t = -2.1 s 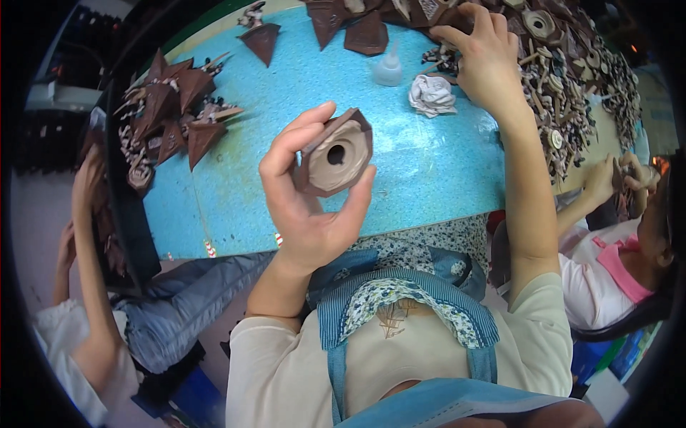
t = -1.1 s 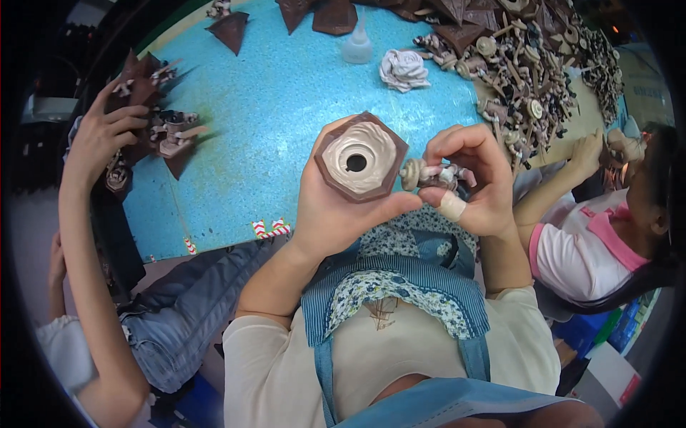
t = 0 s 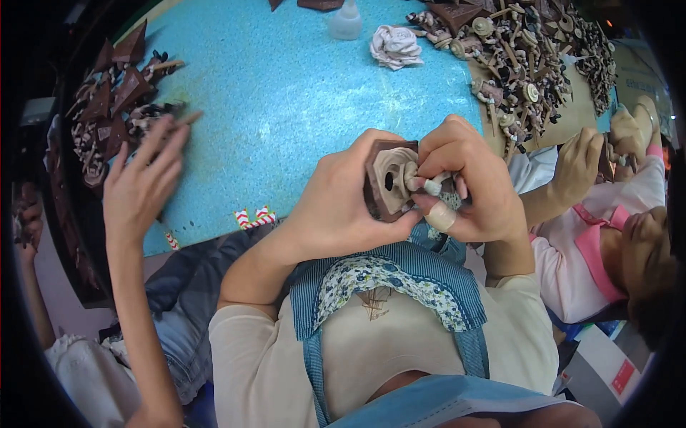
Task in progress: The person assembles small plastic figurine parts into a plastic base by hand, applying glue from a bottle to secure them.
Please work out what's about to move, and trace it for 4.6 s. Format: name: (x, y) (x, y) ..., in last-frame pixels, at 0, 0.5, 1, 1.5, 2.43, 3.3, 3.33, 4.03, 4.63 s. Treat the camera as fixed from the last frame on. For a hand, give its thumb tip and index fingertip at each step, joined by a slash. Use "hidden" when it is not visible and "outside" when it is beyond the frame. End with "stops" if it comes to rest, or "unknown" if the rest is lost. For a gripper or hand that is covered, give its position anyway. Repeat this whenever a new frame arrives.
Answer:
brown hexagonal pyramid base: (392, 180) (395, 200) (394, 194) (377, 214) hidden (387, 208) (383, 207) (393, 190) (408, 191)
small figurine with sword: (434, 186) (421, 211) (426, 175) (418, 204) hidden (423, 215) (418, 213) (460, 168) (493, 171)
left hand: (416, 217)/(404, 148) (415, 232)/(413, 171) (418, 242)/(423, 168) (350, 239)/(396, 192) (542, 203)/(525, 113) (414, 240)/(405, 171) (411, 243)/(402, 172) (416, 252)/(408, 143) (425, 245)/(416, 146)
right hand: (425, 198)/(431, 172) (417, 223)/(423, 203) (428, 185)/(409, 153) (411, 202)/(389, 200) (522, 285)/(526, 288) (414, 217)/(412, 191) (407, 219)/(407, 191) (479, 157)/(439, 139) (498, 185)/(478, 132)

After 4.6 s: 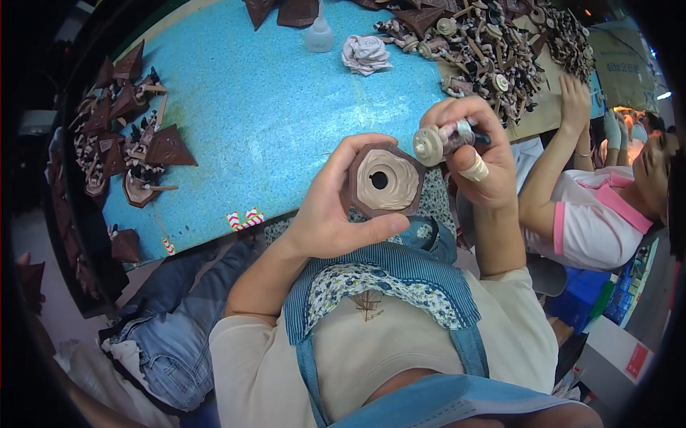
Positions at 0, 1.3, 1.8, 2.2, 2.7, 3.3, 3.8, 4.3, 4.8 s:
brown hexagonal pyramid base: (383, 180) (336, 141) (290, 145) (313, 133) (330, 136) (340, 145) (352, 135) (350, 143) (377, 171)
small figurine with sword: (448, 139) (428, 114) (391, 113) stops
crumpled white cloth: (366, 55) (366, 55) (366, 55) (364, 58) (354, 159) (341, 183) (368, 161) (476, 91) (394, 119)
left hand: (404, 229)/(388, 139) (395, 169)/(339, 108) (346, 158)/(291, 119) (356, 160)/(299, 106) (379, 165)/(317, 106) (384, 167)/(321, 115) (401, 181)/(346, 105) (387, 179)/(344, 109) (398, 218)/(390, 135)
right hand: (464, 160)/(441, 116) (430, 125)/(436, 68) (395, 127)/(391, 86) (373, 60)/(360, 37) (357, 168)/(347, 126) (350, 199)/(331, 160) (382, 160)/(367, 131) (498, 90)/(492, 64) (416, 137)/(389, 116)

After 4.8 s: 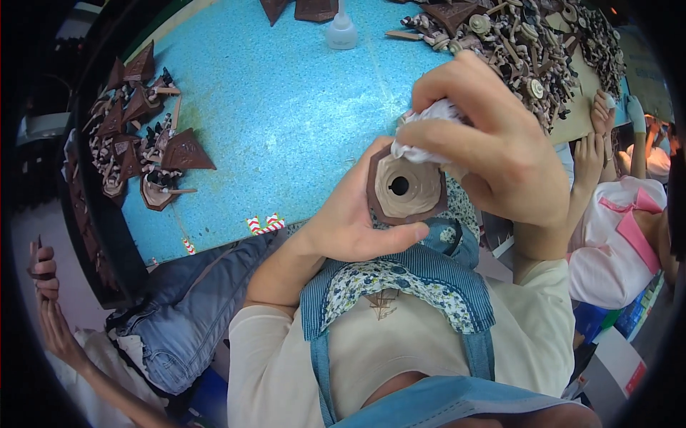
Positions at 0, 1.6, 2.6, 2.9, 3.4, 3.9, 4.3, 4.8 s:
brown hexagonal pyramid base: (405, 185) (380, 193) (414, 153) (430, 151) (435, 144) (447, 142) (469, 136) (468, 140)
small figurine with sword: (420, 124) (420, 124) (526, 133) (510, 154) (502, 141) (551, 146) (553, 139) (521, 147)
crumpled white cloth: (427, 131) (357, 9) stops
left hand: (424, 236)/(421, 146) (389, 257)/(403, 171) (452, 203)/(410, 116) (465, 184)/(425, 112) (467, 178)/(431, 113) (473, 169)/(440, 109) (496, 163)/(461, 103) (490, 164)/(464, 112)
right hand: (450, 154)/(423, 133) (408, 50)/outside (522, 143)/(512, 86) (492, 169)/(505, 127) (480, 157)/(488, 118) (534, 153)/(531, 126) (536, 149)/(540, 118) (499, 158)/(509, 132)

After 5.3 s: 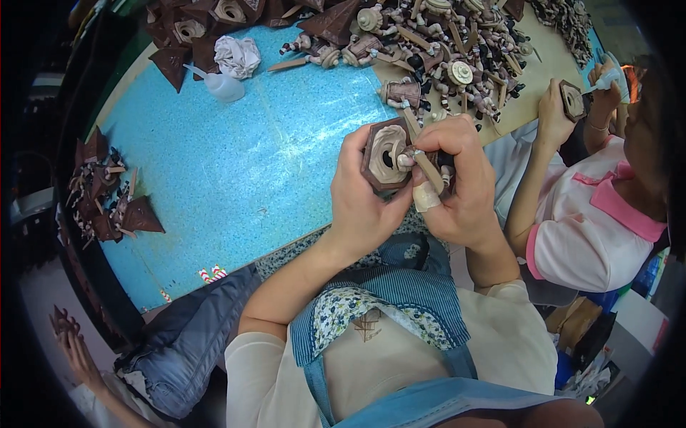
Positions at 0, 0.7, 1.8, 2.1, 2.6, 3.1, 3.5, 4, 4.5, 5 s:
brown hexagonal pyramid base: (388, 156) (387, 164) (383, 150) (384, 157) (383, 161) (382, 158) (381, 153) (382, 167) (390, 183) (384, 163)
small figurine with sword: (427, 166) (411, 187) (448, 145) (418, 177) (407, 185) (407, 181) (404, 178) (404, 191) (411, 205) (403, 178)
left hand: (417, 176)/(375, 125) (416, 183)/(382, 136) (418, 178)/(376, 122) (416, 184)/(373, 126) (411, 185)/(375, 132) (411, 182)/(374, 129) (413, 183)/(375, 131) (414, 188)/(376, 142) (413, 201)/(390, 151) (408, 188)/(381, 139)
right hand: (418, 175)/(425, 144) (409, 198)/(409, 167) (437, 157)/(445, 126) (412, 177)/(421, 153) (400, 195)/(404, 167) (408, 186)/(407, 158) (403, 187)/(408, 162) (404, 195)/(409, 172) (413, 205)/(416, 187) (407, 178)/(414, 164)

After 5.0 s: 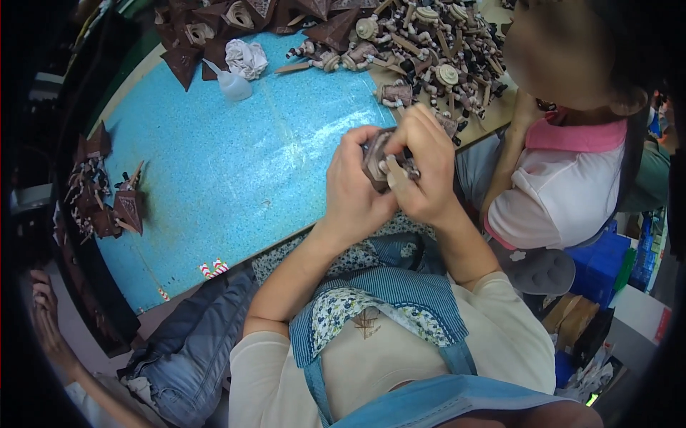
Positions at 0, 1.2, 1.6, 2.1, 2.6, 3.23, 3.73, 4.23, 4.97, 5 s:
brown hexagonal pyramid base: (379, 158) (347, 193) (336, 220) (343, 206) (336, 202) (311, 184) (326, 176) (345, 211) (363, 195) (361, 195)
small figurine with sword: (398, 167) (347, 164) (350, 198) (354, 200) (341, 192) (305, 153) (330, 150) (341, 185) (377, 168) (375, 167)
left hand: (402, 181)/(376, 137) (361, 233)/(364, 169) (361, 262)/(364, 182) (383, 233)/(348, 177) (372, 221)/(330, 173) (347, 217)/(312, 148) (368, 206)/(327, 144) (317, 255)/(381, 196) (391, 221)/(372, 163) (391, 223)/(372, 163)
right hand: (401, 168)/(407, 154) (405, 186)/(337, 122) (355, 219)/(322, 193) (347, 199)/(361, 180) (338, 192)/(345, 173) (385, 167)/(378, 159) (385, 183)/(386, 129) (369, 170)/(338, 170) (414, 177)/(398, 160) (415, 174)/(400, 156)

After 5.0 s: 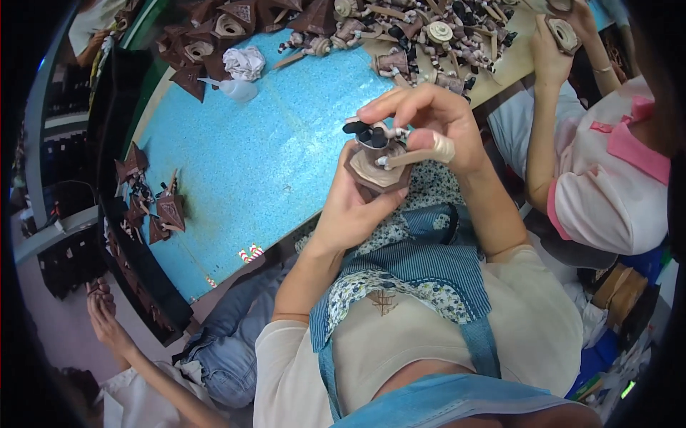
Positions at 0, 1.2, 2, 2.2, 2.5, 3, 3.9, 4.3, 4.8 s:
brown hexagonal pyramid base: (377, 169) (182, 177) (149, 166) (142, 164) (143, 158) stops
small figurine with sword: (378, 140) hidden hidden hidden (146, 177) stops
translucent glue bottle: (238, 90) (238, 90) (305, 117) (308, 116) (305, 118) (331, 108) (295, 216) (308, 213) (327, 121)
brown hexagonal pyramid base: (190, 79) (190, 79) (190, 79) (190, 79) (179, 82) (258, 176) (298, 210) (304, 208) (275, 199)
left hand: (407, 195)/(383, 136) (245, 111)/(221, 106) (194, 169)/(180, 157) (156, 161)/(136, 148) (201, 96)/(179, 73) (274, 199)/(256, 145) (336, 245)/(310, 174) (342, 245)/(316, 174) (314, 214)/(268, 172)
right hand: (414, 142)/(398, 126) (337, 123)/(329, 122) (316, 125)/(305, 105) (319, 126)/(308, 106) (315, 130)/(304, 109) (339, 125)/(329, 85) (333, 223)/(311, 195) (340, 222)/(320, 194) (329, 136)/(327, 101)

